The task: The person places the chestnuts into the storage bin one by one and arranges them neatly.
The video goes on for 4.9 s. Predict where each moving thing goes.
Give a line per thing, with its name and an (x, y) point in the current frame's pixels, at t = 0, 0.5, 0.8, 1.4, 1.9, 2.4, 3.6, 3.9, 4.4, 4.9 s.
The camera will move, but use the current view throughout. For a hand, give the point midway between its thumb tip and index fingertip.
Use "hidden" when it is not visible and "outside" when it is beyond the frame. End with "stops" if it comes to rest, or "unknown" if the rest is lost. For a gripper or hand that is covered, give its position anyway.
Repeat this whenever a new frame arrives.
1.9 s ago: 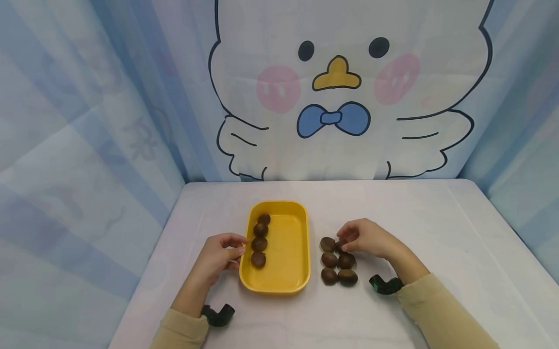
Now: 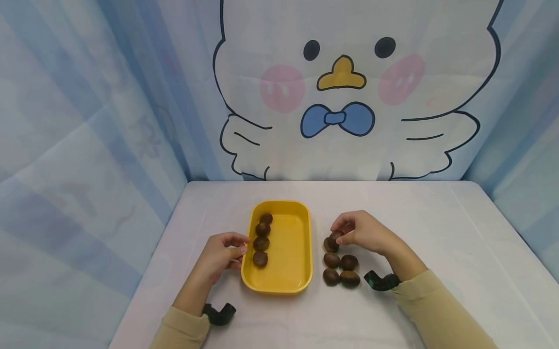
brown chestnut: (336, 238) (312, 237) (298, 242) (276, 255) (266, 269) (262, 276) (262, 273) stops
right hand: (334, 236) (313, 235) (298, 240) (277, 254) (268, 268) (263, 274) (268, 264) (268, 266) (271, 259) (293, 247)

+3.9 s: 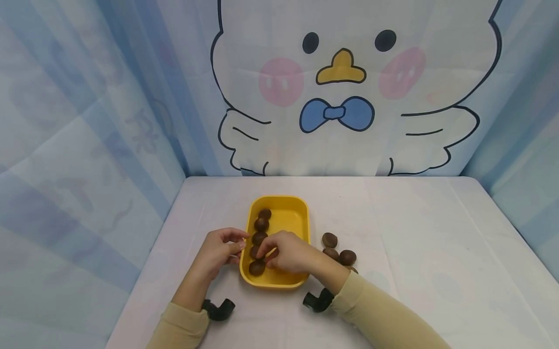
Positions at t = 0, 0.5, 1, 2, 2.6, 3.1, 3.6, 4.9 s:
brown chestnut: (329, 239) (329, 239) (329, 239) (329, 239) (329, 240) (332, 243) (333, 240) (292, 214)
right hand: (266, 262) (270, 255) (292, 242) (332, 231) (328, 237) (330, 241) (332, 237) (292, 211)

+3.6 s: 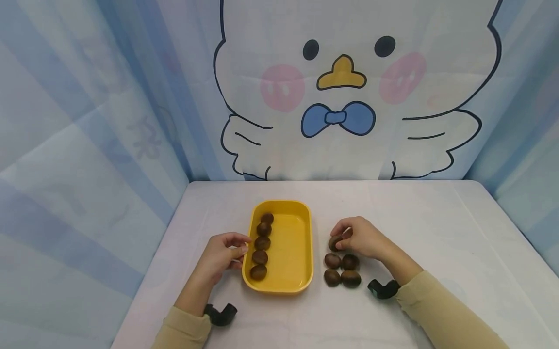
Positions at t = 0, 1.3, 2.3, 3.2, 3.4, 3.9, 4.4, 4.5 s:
brown chestnut: (335, 243) (294, 217) (274, 218) (277, 221) stops
right hand: (334, 241) (294, 215) (276, 216) (280, 217) (281, 215) (281, 213) (285, 211) (286, 210)

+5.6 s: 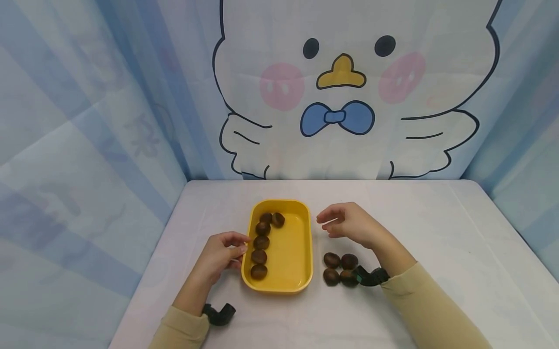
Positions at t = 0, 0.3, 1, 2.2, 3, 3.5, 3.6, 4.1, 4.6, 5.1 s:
brown chestnut: (349, 262) (349, 262) (347, 261) (342, 246) (308, 227) (289, 220) (285, 221) (275, 222) (274, 227) (276, 228)
right hand: (323, 224) (332, 235) (345, 255) (340, 244) (308, 223) (288, 218) (285, 218) (274, 221) (273, 226) (274, 228)

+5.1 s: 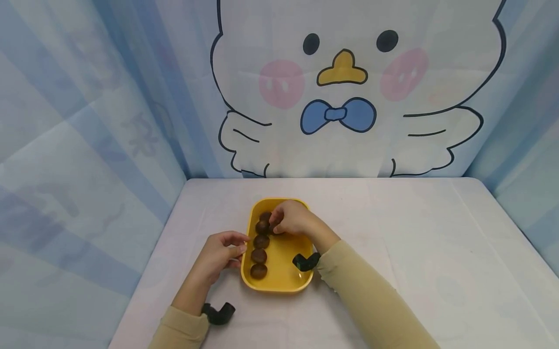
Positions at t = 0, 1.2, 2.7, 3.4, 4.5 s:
brown chestnut: (332, 258) (332, 258) (332, 258) (331, 258) (323, 238)
right hand: (274, 227) (282, 216) (328, 241) (329, 257) (322, 239)

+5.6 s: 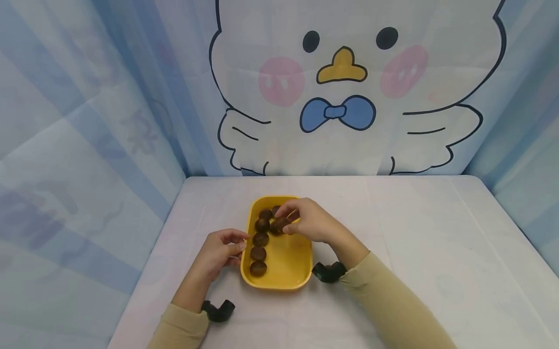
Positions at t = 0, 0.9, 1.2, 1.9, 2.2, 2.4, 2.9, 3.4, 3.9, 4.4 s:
brown chestnut: (282, 224) (274, 231) (273, 235) (275, 236) stops
right hand: (282, 224) (273, 230) (273, 235) (276, 237) (276, 237) (277, 236) (278, 229) (282, 227) (296, 225) (315, 230)

